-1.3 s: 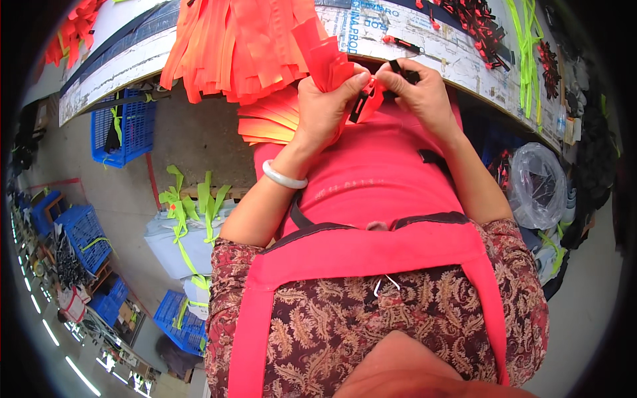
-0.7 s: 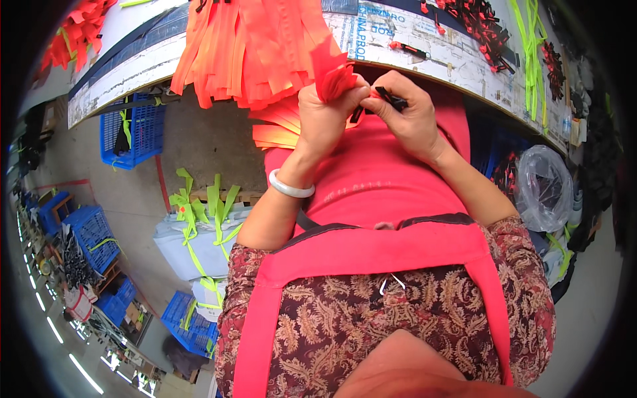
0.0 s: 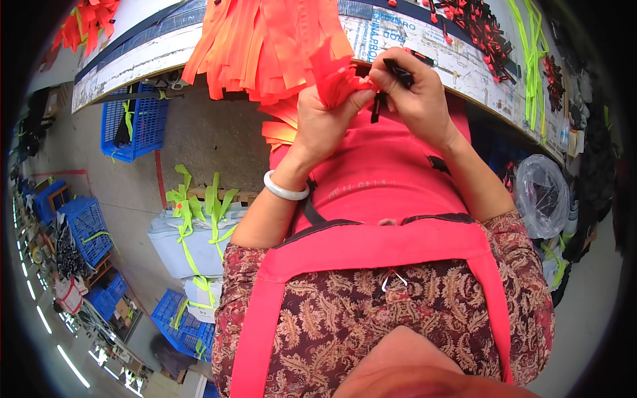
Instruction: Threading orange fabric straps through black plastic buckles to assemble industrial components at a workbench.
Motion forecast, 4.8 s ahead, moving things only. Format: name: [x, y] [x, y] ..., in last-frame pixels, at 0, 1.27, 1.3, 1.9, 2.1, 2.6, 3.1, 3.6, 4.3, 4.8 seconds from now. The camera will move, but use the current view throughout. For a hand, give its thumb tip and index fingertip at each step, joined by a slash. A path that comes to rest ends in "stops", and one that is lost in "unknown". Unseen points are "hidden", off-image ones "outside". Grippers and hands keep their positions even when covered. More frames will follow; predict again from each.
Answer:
bunch of orange straps: [335, 80] [320, 80] [322, 83] [303, 81] [304, 80] [218, 87] [298, 79] [289, 76] [303, 75] [302, 80]
handful of black buckles: [399, 73] [386, 84] [385, 85] [379, 87] [376, 94] outside [337, 37] [418, 31] [375, 65] [371, 72]
orange fabric strap: hidden hidden hidden hidden hidden [289, 49] [305, 12] [305, 12] hidden hidden
black buckle with red tip: [376, 107] [345, 117] [346, 119] [352, 117] [348, 118] [298, 28] outside outside hidden hidden
orange fabric strap: hidden hidden hidden hidden hidden hidden hidden [349, 59] [349, 97] [351, 138]
left hand: [373, 95]/[369, 84] [355, 93]/[352, 90] [357, 94]/[353, 91] [343, 88]/[341, 85] [344, 90]/[341, 85] [262, 77]/[259, 78] [337, 102]/[333, 101] [316, 84]/[327, 78] [327, 68]/[339, 80] [330, 88]/[330, 77]
right hand: [373, 76]/[376, 74] [358, 89]/[360, 89] [359, 89]/[362, 88] [354, 94]/[358, 97] [351, 103]/[356, 94] [299, 2]/[307, 5] [311, 44]/[310, 47] [395, 25]/[392, 29] [350, 71]/[346, 71] [353, 82]/[354, 77]

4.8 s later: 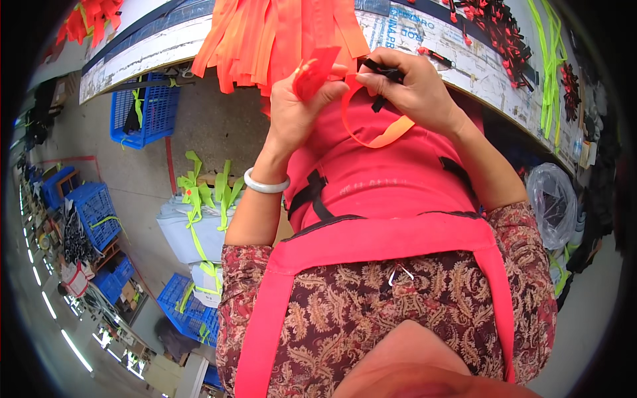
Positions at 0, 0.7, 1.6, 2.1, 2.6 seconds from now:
bunch of orange straps: [313, 76] [329, 98] [311, 94] [293, 82] [316, 92]
handful of black buckles: [384, 71] [373, 85] [396, 71] [392, 73] [382, 80]
orange fabric strap: [360, 137] [355, 147] [355, 152] [355, 146] [353, 151]
black buckle with red tip: [379, 102] [385, 128] [382, 91] [375, 103] [372, 108]
left hand: [341, 85]/[341, 73] [351, 97]/[347, 92] [344, 97]/[343, 89] [331, 90]/[334, 81] [339, 95]/[343, 92]
right hand: [365, 80]/[366, 74] [362, 94]/[355, 92] [378, 65]/[362, 60] [371, 68]/[352, 67] [353, 82]/[342, 86]

